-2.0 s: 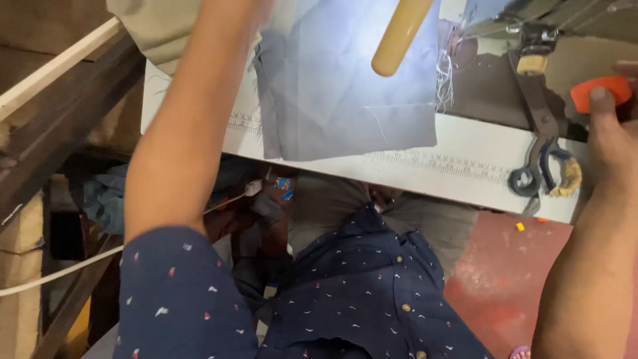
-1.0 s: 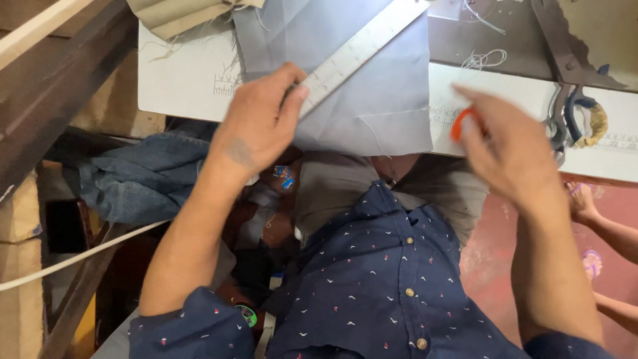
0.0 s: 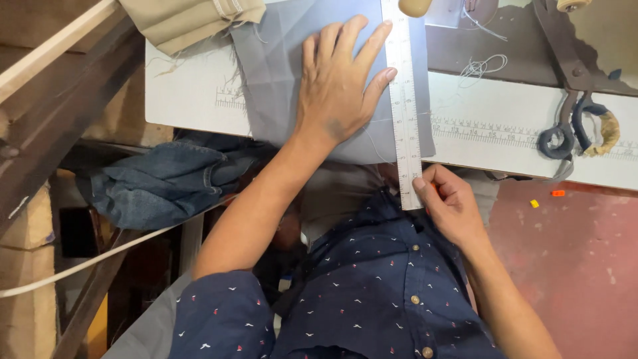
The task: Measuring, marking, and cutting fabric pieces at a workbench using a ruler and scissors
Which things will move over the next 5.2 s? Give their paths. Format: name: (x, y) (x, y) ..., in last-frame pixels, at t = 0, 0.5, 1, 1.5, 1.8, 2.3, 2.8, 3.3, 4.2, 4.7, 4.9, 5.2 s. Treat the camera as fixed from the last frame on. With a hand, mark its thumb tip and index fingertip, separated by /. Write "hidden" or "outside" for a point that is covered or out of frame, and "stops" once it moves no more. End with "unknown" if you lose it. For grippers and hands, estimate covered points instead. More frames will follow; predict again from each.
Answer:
steel ruler: (402, 92) (403, 101) (404, 103) (369, 94) (311, 100) (316, 98) (314, 99) (313, 100) (313, 103) stops
orange tailor's chalk: (420, 204) (431, 190) (423, 195) (415, 201) (437, 194) (439, 193) (452, 136) (414, 103) (413, 104) (410, 102) (409, 101) (417, 128)
left hand: (393, 73)/(386, 28) (395, 71)/(384, 32) (395, 72)/(383, 32) (360, 48)/(357, 59) (338, 85)/(350, 79) (353, 93)/(364, 77) (353, 97)/(362, 76) (354, 97)/(361, 76) (353, 97)/(362, 75) (352, 97)/(359, 76) stops
right hand: (418, 181)/(428, 199) (417, 181)/(428, 199) (418, 183)/(428, 201) (391, 197)/(396, 182) (411, 186)/(418, 150) (414, 189)/(419, 152) (450, 134)/(458, 128) (413, 105)/(424, 92) (416, 108)/(424, 89) (413, 108)/(420, 90) (412, 106)/(416, 90) (418, 122)/(419, 112)

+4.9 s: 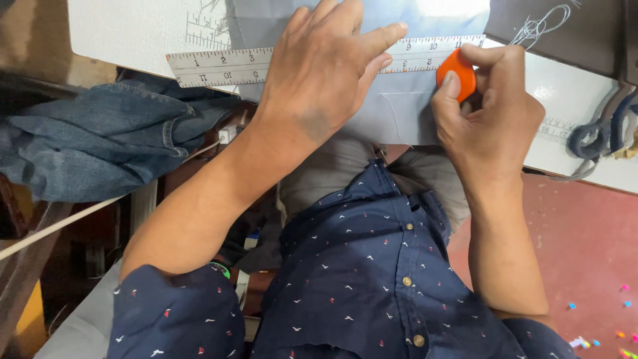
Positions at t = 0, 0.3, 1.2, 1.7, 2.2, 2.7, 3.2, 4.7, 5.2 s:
steel ruler: (327, 61) (324, 61) (329, 60) (343, 96) outside outside outside outside (365, 27)
orange tailor's chalk: (457, 76) (465, 113) (423, 77) (437, 129) (435, 134) (467, 44) outside outside (470, 103)
left hand: (381, 58)/(399, 30) (380, 57)/(397, 28) (364, 53)/(372, 27) (377, 13)/outside outside outside outside outside unknown
right hand: (457, 83)/(470, 62) (467, 106)/(472, 94) (417, 104)/(418, 84) (439, 119)/(430, 105) (443, 129)/(430, 117) (473, 50)/(474, 17) outside outside (483, 94)/(454, 74)

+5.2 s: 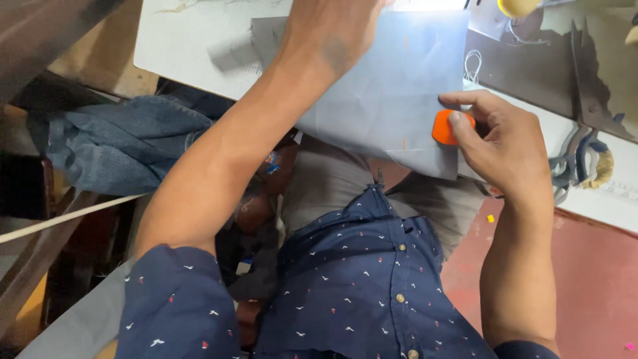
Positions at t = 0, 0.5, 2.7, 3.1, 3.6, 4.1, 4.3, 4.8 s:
steel ruler: (368, 63) (401, 101) (407, 80) (383, 84) (385, 83) (387, 88) (386, 89) (387, 79)
orange tailor's chalk: (453, 128) (454, 124) (455, 125) (452, 130) (422, 102) (419, 94) (418, 94) (494, 193)
right hand: (462, 120)/(439, 104) (468, 114)/(451, 98) (465, 127)/(479, 105) (458, 145)/(467, 104) (429, 122)/(435, 74) (426, 113)/(430, 68) (426, 112)/(429, 67) (414, 21)/(428, 15)

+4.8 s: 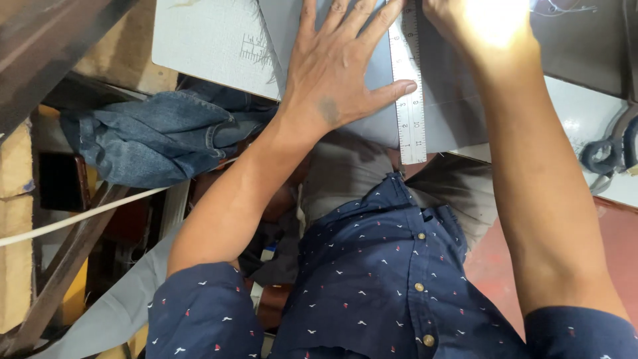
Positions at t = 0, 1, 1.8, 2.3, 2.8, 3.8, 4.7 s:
steel ruler: (407, 65) (548, 170) hidden hidden hidden hidden hidden
orange tailor's chalk: (528, 188) (633, 318) hidden hidden hidden hidden outside
large tailor's scissors: (614, 148) (614, 148) (614, 148) outside (543, 225) (475, 208) (628, 122)
left hand: (410, 86)/outside (402, 61)/outside (414, 62)/(402, 2) (422, 61)/(411, 3) (419, 78)/(405, 27) (425, 105)/(413, 47) (442, 86)/(484, 22)
right hand: outside (603, 278)/(600, 273) unknown

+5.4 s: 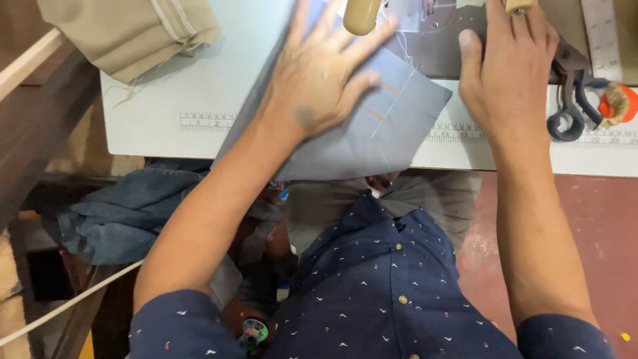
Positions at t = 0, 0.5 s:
gray fabric piece: (334, 95) (378, 91)
left hand: (383, 78)/(393, 20) (424, 74)/(424, 13)
right hand: (470, 40)/outside (436, 64)/(439, 23)

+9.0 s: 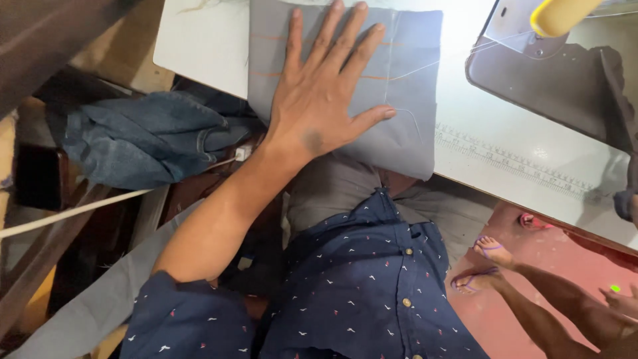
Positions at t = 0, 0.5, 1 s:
large tailor's scissors: hidden (477, 142) (457, 117)

